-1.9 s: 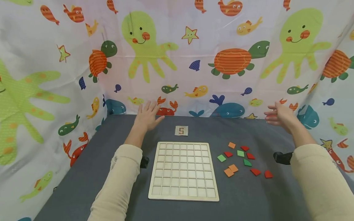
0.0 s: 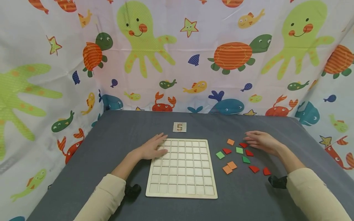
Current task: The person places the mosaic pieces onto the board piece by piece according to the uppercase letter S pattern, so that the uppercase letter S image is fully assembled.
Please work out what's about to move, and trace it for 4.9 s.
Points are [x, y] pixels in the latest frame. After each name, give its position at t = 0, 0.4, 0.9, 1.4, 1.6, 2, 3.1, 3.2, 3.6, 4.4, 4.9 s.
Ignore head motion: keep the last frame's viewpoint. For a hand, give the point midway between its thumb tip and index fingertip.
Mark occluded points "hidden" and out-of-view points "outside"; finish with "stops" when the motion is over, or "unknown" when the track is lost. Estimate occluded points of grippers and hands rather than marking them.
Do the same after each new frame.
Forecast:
red quarter-circle tile: [243, 145] [243, 145] [243, 145] [244, 144] [246, 144] [241, 142] [228, 136] [226, 137] [218, 138] [202, 141] [195, 144]
left hand: [168, 142] [167, 144] [165, 148] unknown
right hand: [247, 133] [243, 140] [242, 141] [242, 142] [242, 143] [243, 140] [227, 137] [225, 137] [217, 137] [202, 141] [195, 143]

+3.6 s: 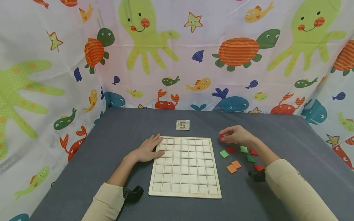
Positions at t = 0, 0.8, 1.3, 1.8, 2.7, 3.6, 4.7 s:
red quarter-circle tile: [222, 137] [206, 140] [198, 142] [194, 145] [192, 146] stops
right hand: [221, 136] [206, 139] [198, 141] [194, 144] [192, 144] [191, 142] [204, 126]

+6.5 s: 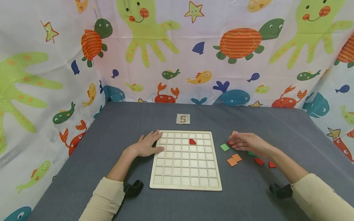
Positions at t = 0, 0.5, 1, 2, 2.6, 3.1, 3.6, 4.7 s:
orange square tile: [237, 158] [237, 158] [240, 160] [240, 158] [240, 154] [233, 145] [223, 140] [201, 133]
right hand: [232, 136] [231, 144] [235, 154] [235, 156] [238, 152] [231, 144] [221, 138] [201, 130]

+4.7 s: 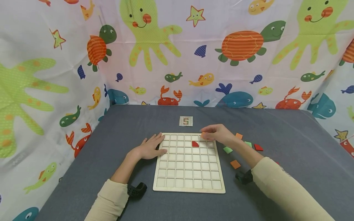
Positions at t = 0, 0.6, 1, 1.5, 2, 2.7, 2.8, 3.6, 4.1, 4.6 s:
orange square tile: [204, 135] [194, 137] [190, 140] [187, 142] stops
right hand: [203, 132] [193, 135] [189, 138] [187, 140] [186, 140] [186, 140] [185, 139] [194, 137] [202, 133] [217, 130]

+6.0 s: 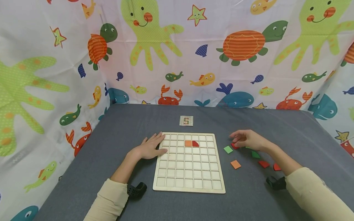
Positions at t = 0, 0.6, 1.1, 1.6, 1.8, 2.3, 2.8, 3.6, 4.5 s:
red quarter-circle tile: [235, 145] [235, 145] [236, 145] [236, 144] [234, 142] [227, 138] [220, 136] [210, 134] [197, 138]
right hand: [233, 141] [233, 143] [233, 144] [234, 143] [233, 140] [227, 137] [220, 137] [210, 134] [199, 137]

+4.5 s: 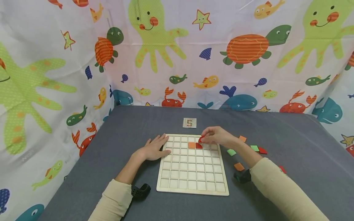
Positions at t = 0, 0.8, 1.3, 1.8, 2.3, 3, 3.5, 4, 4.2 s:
red quarter-circle tile: [201, 139] [194, 139] [189, 140] [185, 140] [184, 143] stops
right hand: [203, 138] [195, 139] [190, 140] [185, 139] [183, 141] [183, 141] [183, 141] [185, 136] [189, 135]

